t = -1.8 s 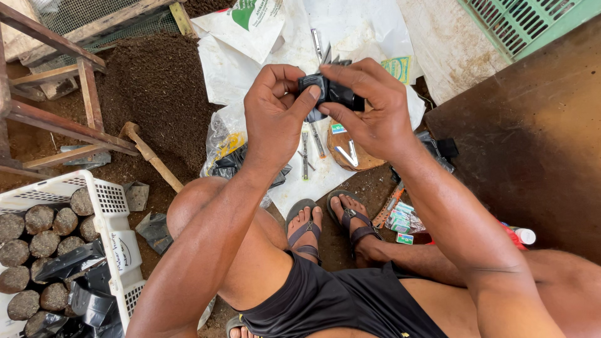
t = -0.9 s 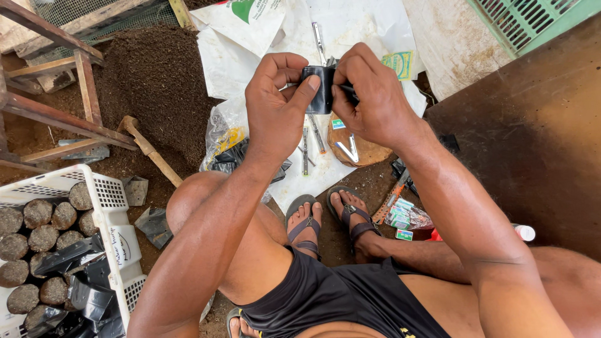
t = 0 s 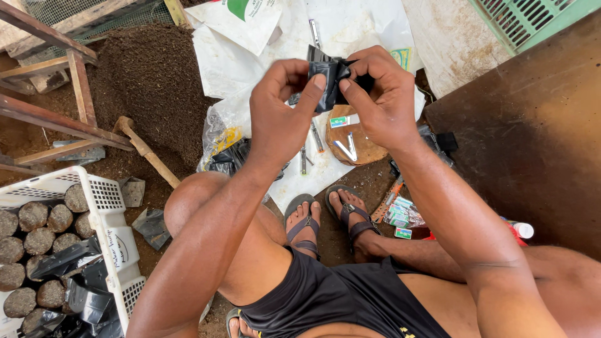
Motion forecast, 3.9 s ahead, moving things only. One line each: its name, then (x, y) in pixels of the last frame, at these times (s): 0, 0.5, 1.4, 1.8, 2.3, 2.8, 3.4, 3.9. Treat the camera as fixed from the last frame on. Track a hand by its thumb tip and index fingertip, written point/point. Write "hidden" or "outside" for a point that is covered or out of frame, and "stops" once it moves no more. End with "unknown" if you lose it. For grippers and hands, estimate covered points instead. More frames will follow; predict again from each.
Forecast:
bundle of folded black plastic bags: (332, 80) (337, 80) (342, 76) (344, 74) stops
left hand: (320, 82)/(314, 76) (325, 81)/(327, 80) (338, 79)/(341, 86) (340, 79)/(341, 83) (340, 78)/(343, 82) (337, 81)/(344, 74) stops
right hand: (344, 83)/(349, 83) (342, 80)/(352, 79) (347, 90)/(361, 87) (351, 86)/(362, 88) (356, 79)/(364, 80) (352, 87)/(359, 78) (357, 76)/(357, 72) (356, 78)/(363, 81)

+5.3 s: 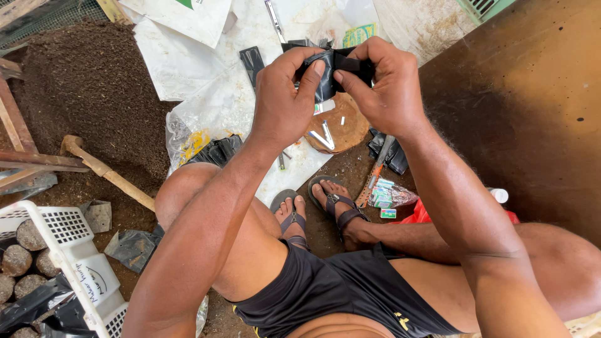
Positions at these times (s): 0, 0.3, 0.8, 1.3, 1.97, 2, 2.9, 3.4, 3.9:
left hand: (323, 63)/(325, 54) (323, 61)/(324, 54) (322, 59)/(326, 52) (325, 65)/(333, 47) (334, 69)/(331, 61) (333, 68)/(331, 60) (327, 63)/(320, 81) (325, 61)/(324, 65) (323, 60)/(331, 62)
right hand: (339, 74)/(354, 71) (339, 65)/(353, 63) (339, 70)/(339, 63) (354, 62)/(349, 58) (346, 68)/(355, 70) (345, 68)/(354, 70) (339, 82)/(349, 39) (339, 73)/(341, 59) (350, 58)/(354, 58)

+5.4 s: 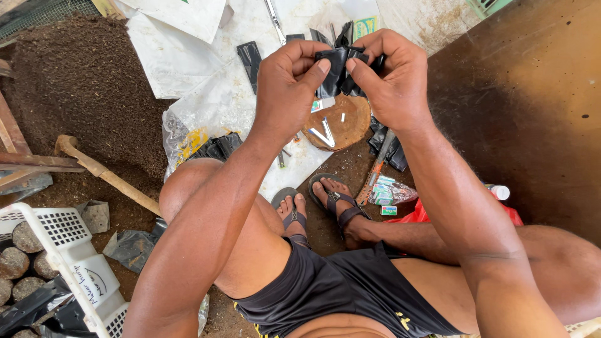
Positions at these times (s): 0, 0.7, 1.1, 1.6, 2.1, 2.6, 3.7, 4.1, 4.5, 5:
left hand: (325, 63)/(330, 53) (322, 56)/(326, 45) (321, 53)/(326, 43) (329, 59)/(327, 41) (330, 63)/(333, 66) (331, 63)/(334, 67) (333, 61)/(334, 59) (329, 59)/(333, 56) (327, 56)/(329, 45) (325, 55)/(332, 44)
right hand: (351, 62)/(362, 64) (343, 64)/(339, 48) (347, 60)/(349, 54) (343, 74)/(352, 65) (354, 59)/(355, 60) (361, 58)/(353, 60) (346, 61)/(357, 64) (343, 56)/(354, 48) (337, 66)/(338, 50) (358, 52)/(352, 46)

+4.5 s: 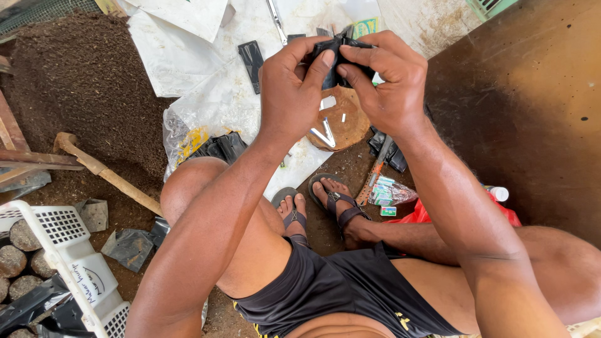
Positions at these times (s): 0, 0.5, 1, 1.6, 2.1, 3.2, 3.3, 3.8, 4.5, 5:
left hand: (329, 56)/(332, 44) (328, 55)/(335, 43) (329, 57)/(338, 46) (331, 56)/(337, 38) (330, 58)/(333, 43) (325, 52)/(330, 37) (326, 53)/(331, 41) (327, 54)/(332, 36) (337, 58)/(335, 50) (332, 59)/(332, 61)
right hand: (340, 65)/(341, 50) (360, 52)/(355, 45) (349, 60)/(356, 55) (348, 57)/(356, 53) (348, 57)/(354, 54) (356, 50)/(356, 46) (352, 52)/(355, 46) (352, 51)/(354, 51) (347, 57)/(353, 57) (345, 61)/(354, 61)

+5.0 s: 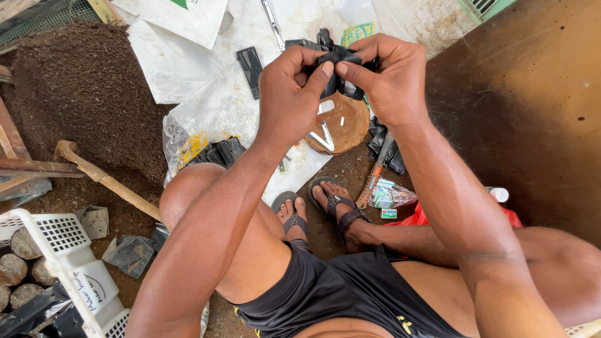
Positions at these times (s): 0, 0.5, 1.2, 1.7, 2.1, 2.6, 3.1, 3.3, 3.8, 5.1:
bundle of folded black plastic bags: (337, 68) (338, 70) (343, 64) (341, 62) (343, 64) (348, 70) (352, 71) (353, 72) (352, 59) (349, 65)
left hand: (328, 66)/(328, 68) (328, 62)/(328, 63) (329, 63)/(333, 64) (330, 60)/(335, 52) (327, 59)/(335, 51) (328, 60)/(334, 62) (327, 61)/(337, 65) (330, 59)/(340, 62) (339, 63)/(340, 60) (338, 63)/(343, 66)
right hand: (341, 68)/(350, 67) (347, 66)/(359, 65) (337, 71)/(353, 60) (343, 63)/(349, 55) (346, 59)/(355, 57) (353, 61)/(361, 56) (359, 62)/(376, 57) (362, 62)/(378, 58) (350, 67)/(396, 16) (353, 56)/(356, 62)

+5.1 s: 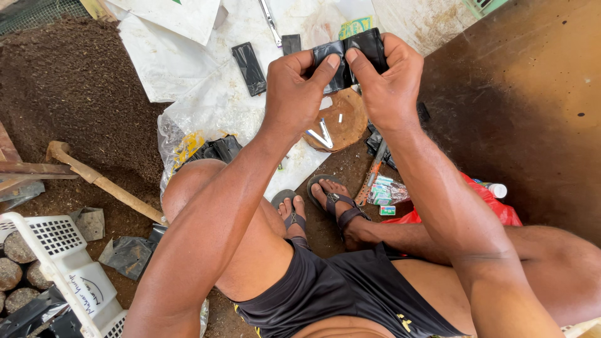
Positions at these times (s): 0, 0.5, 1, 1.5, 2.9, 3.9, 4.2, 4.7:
left hand: (335, 59)/(340, 62) (330, 57)/(335, 74) (340, 63)/(344, 62) (337, 61)/(342, 63) (335, 61)/(339, 64) (337, 64)/(341, 60) (333, 61)/(340, 57) (339, 72)/(336, 72)
right hand: (350, 51)/(353, 57) (363, 48)/(358, 39) (353, 60)/(358, 55) (342, 67)/(357, 59) (357, 52)/(362, 55) (344, 92)/(358, 61) (351, 59)/(356, 60) (350, 67)/(358, 65)

